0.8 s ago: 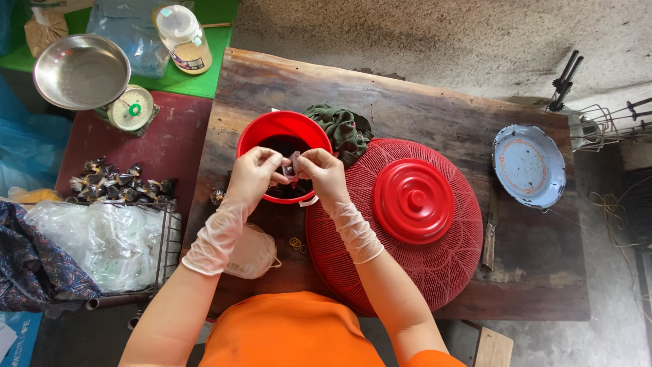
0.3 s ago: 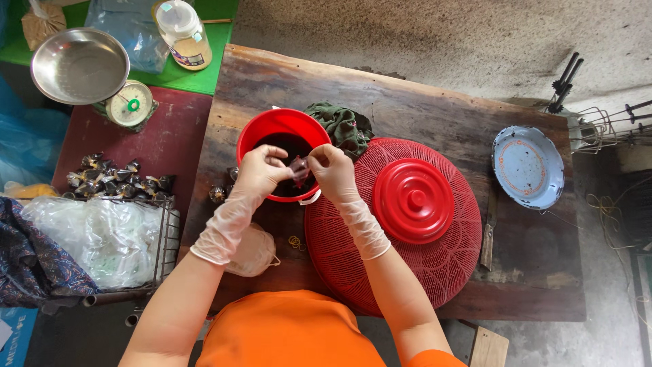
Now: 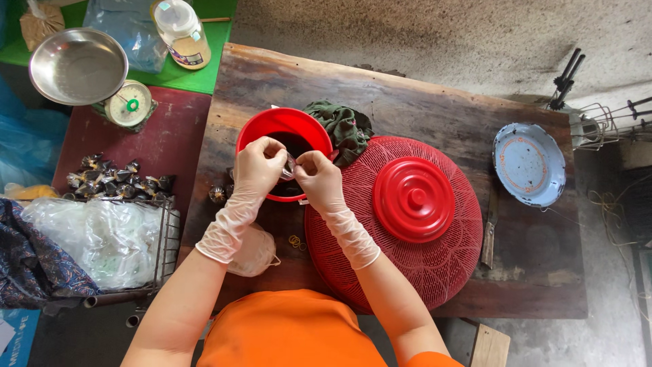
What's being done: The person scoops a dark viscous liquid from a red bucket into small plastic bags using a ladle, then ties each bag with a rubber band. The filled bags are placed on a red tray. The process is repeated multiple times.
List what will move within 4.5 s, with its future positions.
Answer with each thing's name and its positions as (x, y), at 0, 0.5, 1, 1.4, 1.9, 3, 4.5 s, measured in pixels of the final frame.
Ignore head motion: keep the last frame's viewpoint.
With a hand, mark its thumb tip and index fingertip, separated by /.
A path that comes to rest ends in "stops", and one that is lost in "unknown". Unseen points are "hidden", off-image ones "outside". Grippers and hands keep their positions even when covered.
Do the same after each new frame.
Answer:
small clear plastic bag of dark liquid: (289, 169) (290, 169) (322, 170) (412, 168) (398, 159) (308, 155) (302, 162)
left hand: (283, 151)/(281, 150) (285, 152)/(280, 153) (303, 150)/(301, 152) (361, 145)/(343, 144) (341, 162)/(341, 166) (302, 140)/(301, 135) (305, 151)/(300, 142)
right hand: (297, 168)/(300, 163) (299, 164)/(299, 161) (344, 166)/(339, 160) (429, 168)/(429, 164) (418, 160)/(418, 156) (320, 149)/(319, 147) (306, 156)/(312, 147)

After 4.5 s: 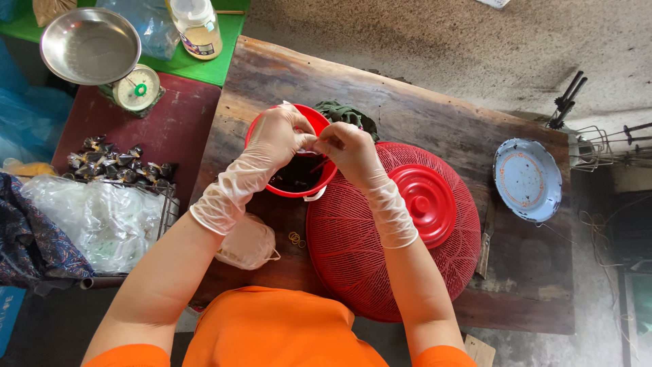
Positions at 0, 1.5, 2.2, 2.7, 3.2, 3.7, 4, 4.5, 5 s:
small clear plastic bag of dark liquid: (310, 153) (310, 149) (320, 116) (342, 122) (354, 107) (371, 110) (351, 114) (340, 126) (321, 146)
left hand: (314, 142)/(310, 133) (320, 142)/(320, 135) (319, 113)/(320, 113) (344, 111)/(341, 114) (352, 86)/(354, 90) (380, 89)/(379, 94) (366, 92)/(366, 90) (351, 102)/(355, 106) (338, 139)/(340, 85)
right hand: (315, 146)/(321, 138) (313, 127)/(318, 120) (342, 162)/(339, 146) (351, 132)/(347, 115) (340, 124)/(377, 102) (388, 94)/(369, 101) (362, 102)/(344, 95) (355, 119)/(337, 112) (353, 136)/(350, 129)

